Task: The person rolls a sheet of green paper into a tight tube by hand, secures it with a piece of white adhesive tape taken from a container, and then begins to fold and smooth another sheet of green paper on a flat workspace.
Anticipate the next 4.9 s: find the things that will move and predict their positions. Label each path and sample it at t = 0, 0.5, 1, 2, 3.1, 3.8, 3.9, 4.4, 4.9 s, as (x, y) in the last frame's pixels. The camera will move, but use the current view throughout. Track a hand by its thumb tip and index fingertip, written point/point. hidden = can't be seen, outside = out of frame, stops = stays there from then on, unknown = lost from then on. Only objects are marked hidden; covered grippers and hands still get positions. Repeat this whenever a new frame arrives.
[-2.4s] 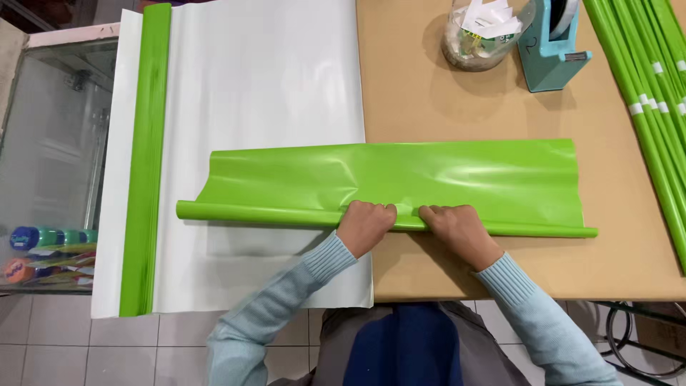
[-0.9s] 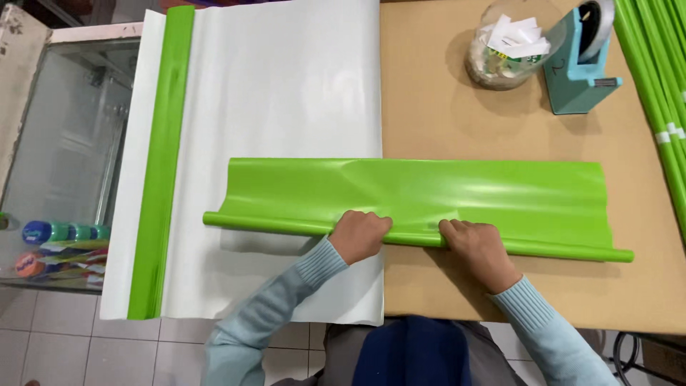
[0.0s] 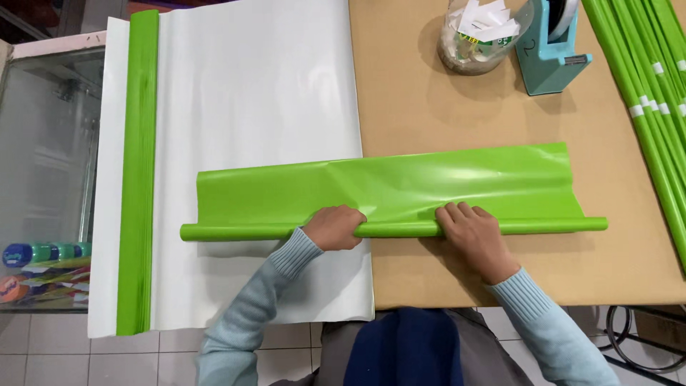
green paper sheet rolled into a tube: (391, 200) (389, 205) (390, 205) (394, 207) (403, 223) (396, 217) (401, 219) (402, 226) (403, 231)
left hand: (356, 235)/(354, 234) (375, 240)/(369, 230) (368, 228)/(374, 224) (367, 223)/(376, 218) (385, 226)/(391, 221) (370, 236)/(374, 232) (376, 238)/(377, 234) (383, 235)/(389, 229) (386, 230)/(390, 225)
right hand: (446, 226)/(444, 222) (429, 230)/(426, 222) (439, 231)/(437, 225) (445, 242)/(435, 216) (440, 250)/(437, 232) (492, 224)/(490, 208) (464, 234)/(461, 220) (441, 233)/(433, 227) (446, 240)/(442, 231)

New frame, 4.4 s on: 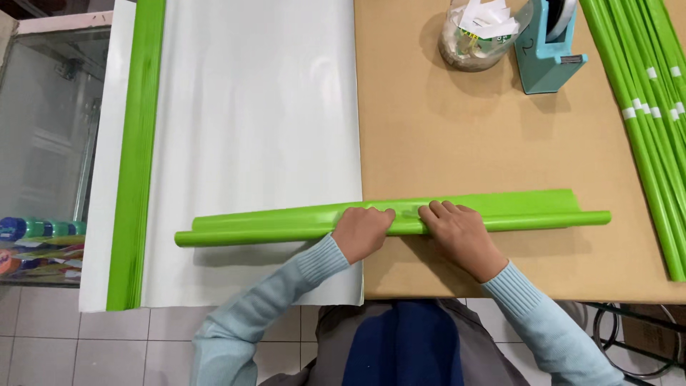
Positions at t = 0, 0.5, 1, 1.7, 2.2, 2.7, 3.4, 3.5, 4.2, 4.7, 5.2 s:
green paper sheet rolled into a tube: (397, 219) (397, 224) (381, 226) (387, 215) (385, 197) (392, 196) (403, 210) (404, 210) (345, 105) (313, 133) (306, 152)
left hand: (378, 227)/(384, 221) (381, 221)/(385, 217) (385, 214)/(391, 214) (383, 208)/(389, 199) (383, 186)/(385, 183) (378, 190)/(382, 184) (391, 219)/(379, 215) (393, 220)/(378, 219) (315, 129)/(266, 128) (317, 121)/(324, 123) (294, 132)/(306, 152)
right hand: (434, 227)/(427, 220) (439, 235)/(436, 225) (440, 243)/(440, 230) (436, 232)/(434, 218) (434, 204)/(439, 196) (437, 206)/(437, 194) (445, 217)/(449, 210) (444, 216)/(448, 211) (437, 185)/(433, 207) (421, 228)/(419, 243) (433, 250)/(438, 229)

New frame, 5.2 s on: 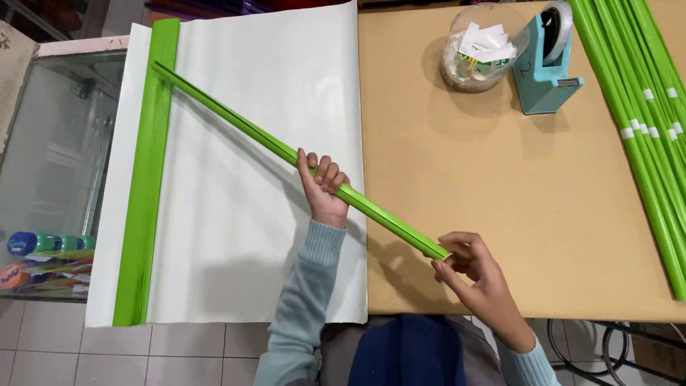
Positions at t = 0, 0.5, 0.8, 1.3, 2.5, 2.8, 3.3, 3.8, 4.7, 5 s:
green paper sheet rolled into a tube: (313, 169) (309, 170) (293, 162) (300, 154) (286, 139) stops
left hand: (301, 150)/(313, 168) (293, 147)/(304, 167) (284, 146)/(297, 168) (299, 138)/(307, 157) (292, 128)/(300, 152) (281, 133)/(294, 155) (284, 132)/(294, 155) (285, 130)/(294, 160) stops
right hand: (438, 266)/(442, 245) (432, 282)/(433, 283) (413, 289)/(424, 289) (408, 274)/(422, 274) (421, 267)/(409, 255) (415, 265)/(407, 266) (413, 261)/(413, 249) (416, 270)/(422, 265) (427, 271)/(422, 259) (428, 273)/(424, 254)

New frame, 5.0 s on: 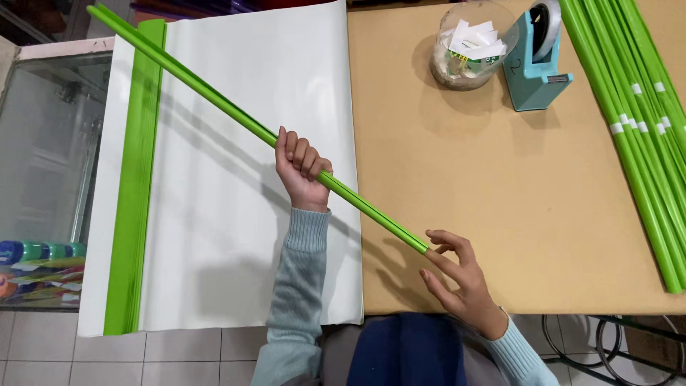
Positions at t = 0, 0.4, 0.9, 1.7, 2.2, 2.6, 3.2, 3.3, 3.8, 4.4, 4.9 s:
green paper sheet rolled into a tube: (279, 145) (269, 141) (308, 112) (348, 200) (347, 159) (298, 149) (271, 156) (266, 157) (254, 149) (294, 131) (287, 131)
left hand: (283, 132)/(291, 160) (263, 136)/(286, 162) (301, 109)/(281, 149) (333, 183)/(317, 179) (354, 163)/(369, 163) (303, 151)/(324, 155) (256, 148)/(274, 150) (253, 151)/(270, 152) (249, 151)/(268, 154) (290, 124)/(305, 137) (280, 127)/(302, 138)
right hand: (425, 273)/(420, 253) (451, 266)/(420, 256) (436, 265)/(423, 245) (459, 254)/(458, 277) (411, 235)/(398, 220) (420, 247)/(409, 240) (430, 268)/(425, 245) (430, 270)/(425, 245) (442, 268)/(414, 247) (430, 258)/(419, 251) (454, 247)/(425, 234)

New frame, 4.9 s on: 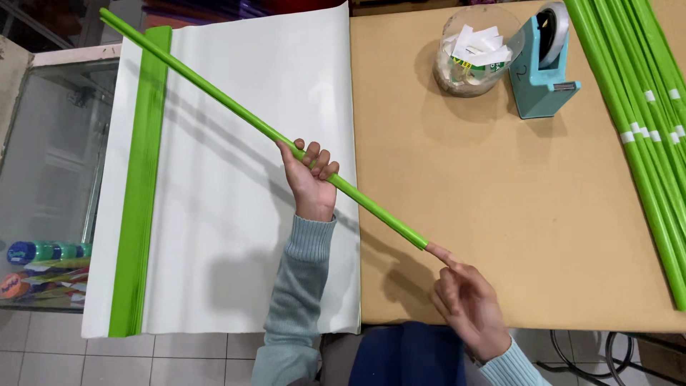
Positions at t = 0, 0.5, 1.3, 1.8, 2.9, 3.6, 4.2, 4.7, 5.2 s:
green paper sheet rolled into a tube: (284, 143) (286, 137) (280, 168) (320, 169) (352, 176) (357, 177) (349, 173) (347, 165) (361, 168)
clear plastic container of white tape pieces: (475, 55) (475, 55) (475, 55) (475, 55) (463, 117) (461, 115) (463, 114) (464, 67) (464, 67)
piece of white adhesive tape: hidden hidden hidden hidden hidden hidden hidden (440, 108) (365, 167)
left hand: (277, 138)/(300, 149) (288, 139)/(306, 137) (256, 153)/(273, 157) (306, 154)/(320, 161) (345, 168)/(359, 176) (348, 168)/(362, 176) (343, 169)/(358, 177) (341, 168)/(360, 175) (351, 169)/(375, 180)
right hand: (452, 262)/(424, 246) (439, 241)/(443, 249) (506, 229)/(479, 239) (473, 88)/(476, 84) (485, 111)/(485, 108) (476, 110)/(472, 106) (459, 146)/(459, 142) (434, 118)/(447, 104) (371, 164)/(370, 158)

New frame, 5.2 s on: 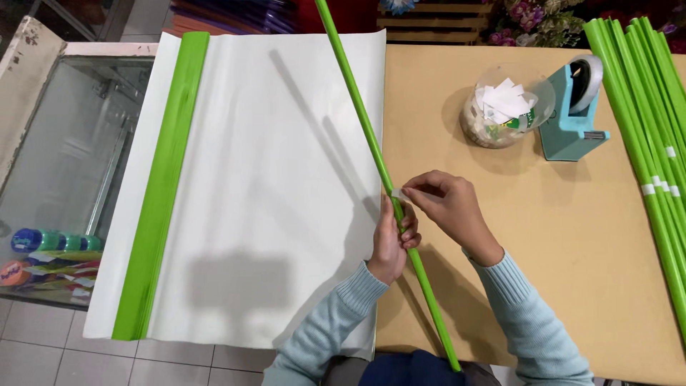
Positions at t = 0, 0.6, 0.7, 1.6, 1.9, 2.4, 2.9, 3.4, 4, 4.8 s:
green paper sheet rolled into a tube: (391, 194) (393, 194) (394, 194) (396, 193) (396, 193) (395, 189) (408, 189) (396, 167) (399, 165) (400, 177)
piece of white adhesive tape: (399, 195) (400, 198) (401, 199) (397, 193) (399, 188) (411, 186) (409, 191) (396, 168) (399, 165) (400, 178)
left hand: (382, 194)/(404, 207) (384, 192)/(404, 216) (386, 193)/(405, 215) (391, 197)/(409, 208) (390, 196)/(408, 207) (389, 194)/(406, 204) (404, 193)/(418, 204) (396, 178)/(393, 174) (389, 176)/(396, 174) (390, 187)/(409, 190)
right hand: (406, 192)/(405, 186) (403, 197)/(400, 192) (404, 196)/(401, 193) (399, 196)/(397, 188) (399, 196)/(397, 182) (402, 199)/(397, 180) (409, 198)/(400, 187) (398, 170)/(394, 162) (399, 168)/(396, 157) (400, 179)/(397, 173)

